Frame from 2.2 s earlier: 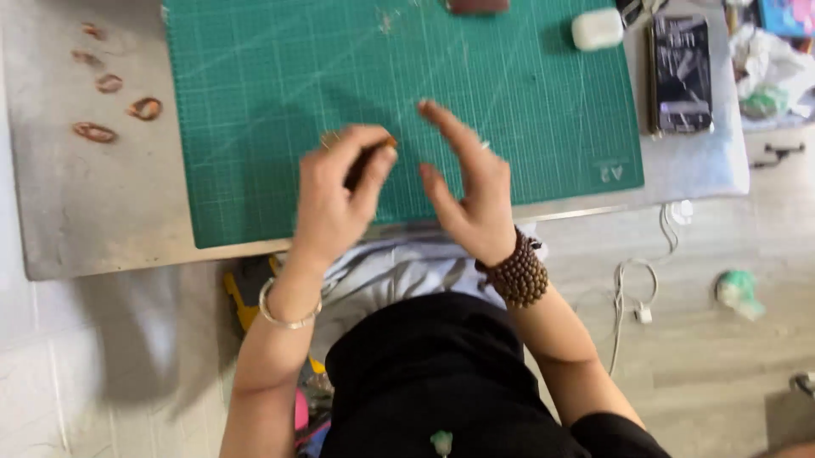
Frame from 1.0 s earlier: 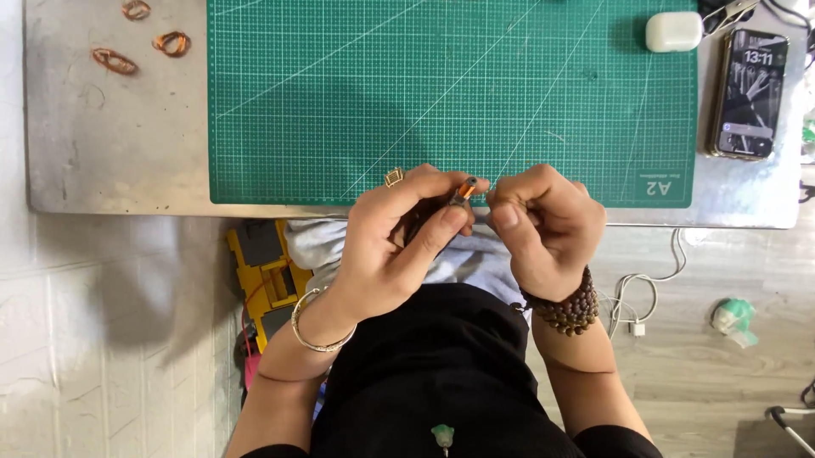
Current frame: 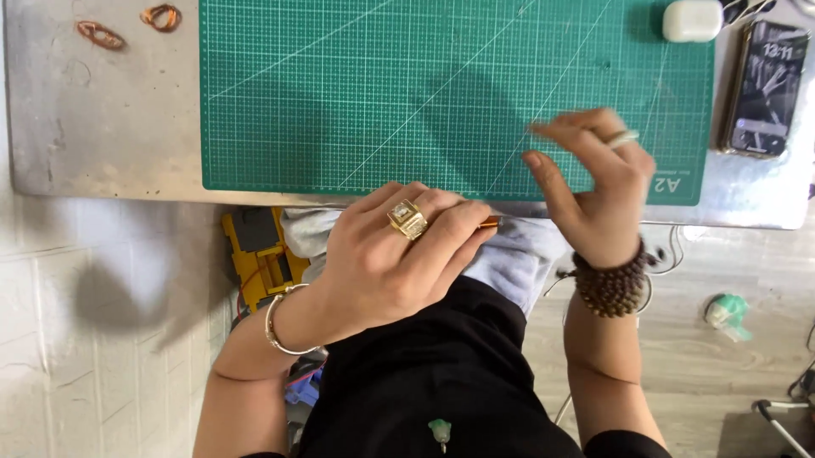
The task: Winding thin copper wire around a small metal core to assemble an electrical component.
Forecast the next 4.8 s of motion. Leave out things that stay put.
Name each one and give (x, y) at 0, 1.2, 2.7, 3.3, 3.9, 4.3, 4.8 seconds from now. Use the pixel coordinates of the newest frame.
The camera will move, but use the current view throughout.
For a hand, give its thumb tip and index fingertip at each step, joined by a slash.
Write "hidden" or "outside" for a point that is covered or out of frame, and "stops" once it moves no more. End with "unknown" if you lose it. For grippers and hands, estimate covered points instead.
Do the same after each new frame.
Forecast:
dark metal core rod with copper wire winding: (485, 223) (438, 110) (471, 73) (469, 63) (461, 39) (453, 22) (455, 32)
left hand: (493, 226)/(479, 213) (455, 105)/(452, 97) (479, 81)/(458, 72) (472, 62)/(459, 47) (472, 36)/(466, 21) (465, 22)/(454, 10) (464, 50)/(449, 34)
right hand: (530, 159)/(529, 149) (466, 109)/(458, 99) (475, 48)/(471, 39) (483, 44)/(478, 47) (484, 46)/(480, 49) (481, 36)/(480, 31) (484, 23)/(485, 10)

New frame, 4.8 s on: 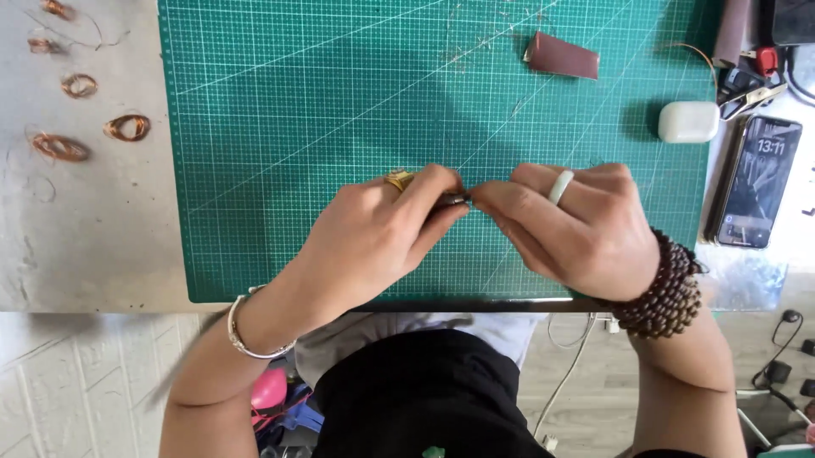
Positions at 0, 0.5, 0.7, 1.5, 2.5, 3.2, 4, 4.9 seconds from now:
dark metal core rod with copper wire winding: (452, 200) (473, 241) (479, 246) (472, 221) (443, 200) (451, 189) (445, 171) (467, 241)
left hand: (461, 209)/(445, 194) (470, 248)/(451, 242) (472, 253)/(458, 247) (475, 232)/(470, 217) (455, 202)/(442, 210) (462, 197)/(459, 180) (449, 181)/(444, 171) (464, 238)/(457, 231)
right hand: (482, 204)/(484, 188) (491, 218)/(486, 209) (488, 219)/(481, 216) (495, 208)/(480, 202) (472, 207)/(469, 201) (478, 193)/(473, 186) (477, 190)/(471, 184) (482, 214)/(471, 209)

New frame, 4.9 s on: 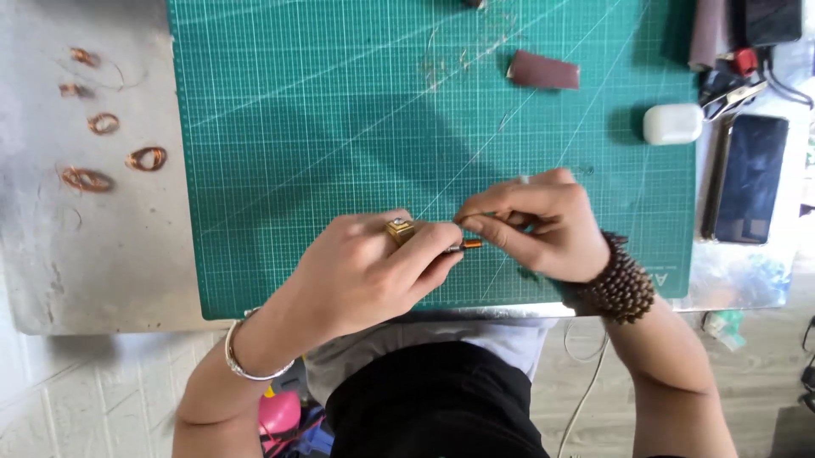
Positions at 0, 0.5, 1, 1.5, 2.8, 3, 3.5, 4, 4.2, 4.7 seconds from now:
dark metal core rod with copper wire winding: (457, 247) (445, 217) (443, 219) (434, 209) (413, 192) (417, 191) (416, 184) (415, 185) (413, 185) (420, 191)
smartphone in a clear case: (746, 178) (746, 178) (746, 178) (746, 178) (746, 178) (746, 178) (790, 146) (664, 148) (646, 141) (752, 144)
left hand: (454, 244)/(446, 238) (457, 222)/(449, 216) (452, 223)/(449, 227) (447, 214)/(442, 228) (440, 191)/(436, 186) stops
right hand: (469, 220)/(459, 216) (474, 205)/(465, 201) (468, 204)/(457, 202) (466, 203)/(456, 201) (555, 188)/(555, 178) (700, 173)/(786, 146) (723, 184)/outside (609, 176)/(800, 127) (586, 179)/(778, 115) (685, 182)/(814, 129)

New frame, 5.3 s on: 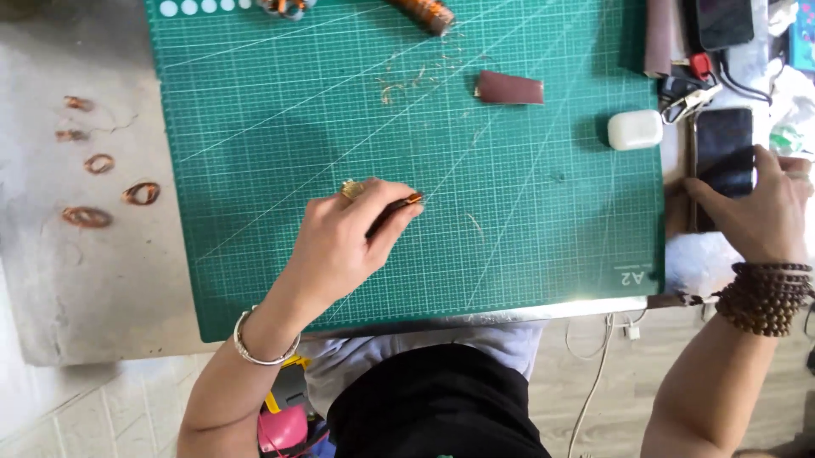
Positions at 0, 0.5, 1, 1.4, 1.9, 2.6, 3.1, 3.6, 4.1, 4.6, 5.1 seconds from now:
dark metal core rod with copper wire winding: (397, 205) (415, 197) (406, 177) (407, 165) (409, 171) (410, 171) (408, 172) (408, 167) (402, 169) (410, 201) (428, 261)
smartphone in a clear case: (723, 163) (687, 179) stops
left hand: (416, 212)/(412, 197) (419, 199)/(407, 192) (420, 182)/(420, 173) (403, 170)/(414, 164) (410, 179)/(410, 164) (410, 178)/(411, 167) (408, 174)/(405, 161) (404, 169)/(405, 158) (404, 172)/(401, 162) (410, 209)/(408, 198) (420, 272)/(409, 264)
right hand: (692, 185)/(764, 146) (445, 196)/(428, 177) (433, 183)/(429, 179) (431, 168)/(428, 159) (426, 167)/(423, 161) (425, 162)/(423, 162) (432, 168)/(430, 167) (427, 171)/(429, 170) (432, 181)/(433, 179) (440, 214)/(438, 201) (437, 233)/(435, 229)

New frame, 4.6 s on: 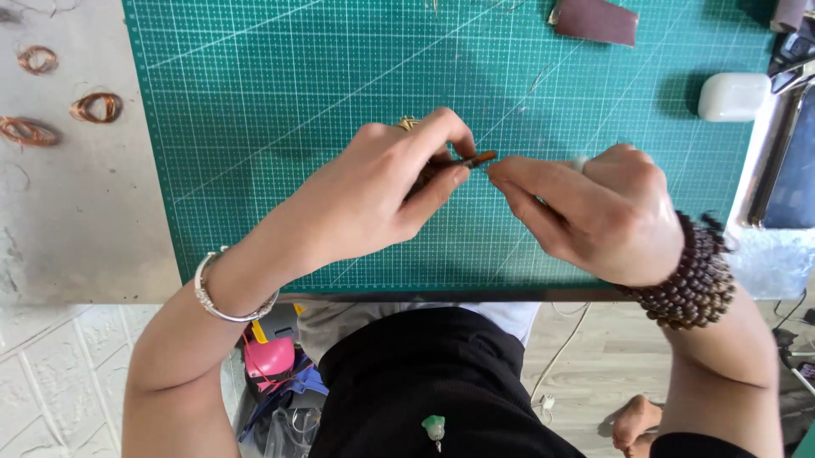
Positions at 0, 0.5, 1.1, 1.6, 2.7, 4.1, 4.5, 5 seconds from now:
dark metal core rod with copper wire winding: (466, 163) (485, 248) (460, 183) (457, 145) (456, 184) (474, 156) stops
left hand: (466, 173)/(465, 159) (473, 260)/(464, 251) (461, 201)/(467, 186) (464, 157)/(464, 144) (459, 194)/(458, 188) (459, 143)/(461, 144) (439, 137)/(460, 150) (444, 138)/(457, 156)
right hand: (503, 184)/(501, 166) (501, 213)/(499, 206) (485, 182)/(483, 181) (484, 164)/(485, 164) (479, 165)/(479, 158) (480, 155)/(479, 141) (485, 152)/(478, 149) (484, 151)/(480, 152)

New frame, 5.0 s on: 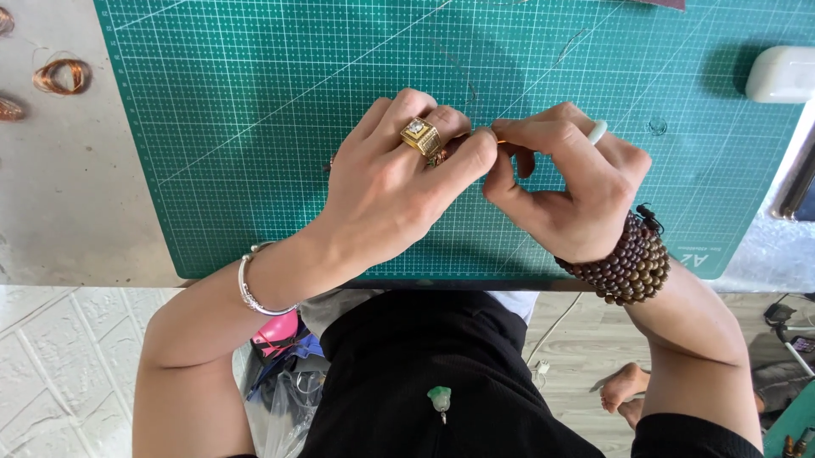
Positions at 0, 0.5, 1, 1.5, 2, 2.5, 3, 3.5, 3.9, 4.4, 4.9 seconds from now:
dark metal core rod with copper wire winding: (497, 142) (458, 129) (447, 124) (474, 139) (463, 135) (456, 113) (470, 162) (474, 175) (470, 193) (486, 211) hidden
left hand: (458, 120)/(472, 143) (477, 136)/(471, 129) (473, 131)/(466, 117) (486, 146)/(479, 135) (489, 149)/(473, 135) (467, 126)/(464, 108) (475, 176)/(479, 156) (479, 191)/(455, 190) (478, 207)/(439, 212) (483, 228)/(460, 227) unknown
right hand: (502, 136)/(498, 137) (523, 130)/(502, 100) (561, 108)/(537, 98) (512, 135)/(494, 115) (499, 144)/(498, 136) (504, 141)/(503, 132) (510, 151)/(508, 127) (548, 191)/(546, 153) (524, 196)/(525, 161) (524, 127)/(520, 129) unknown

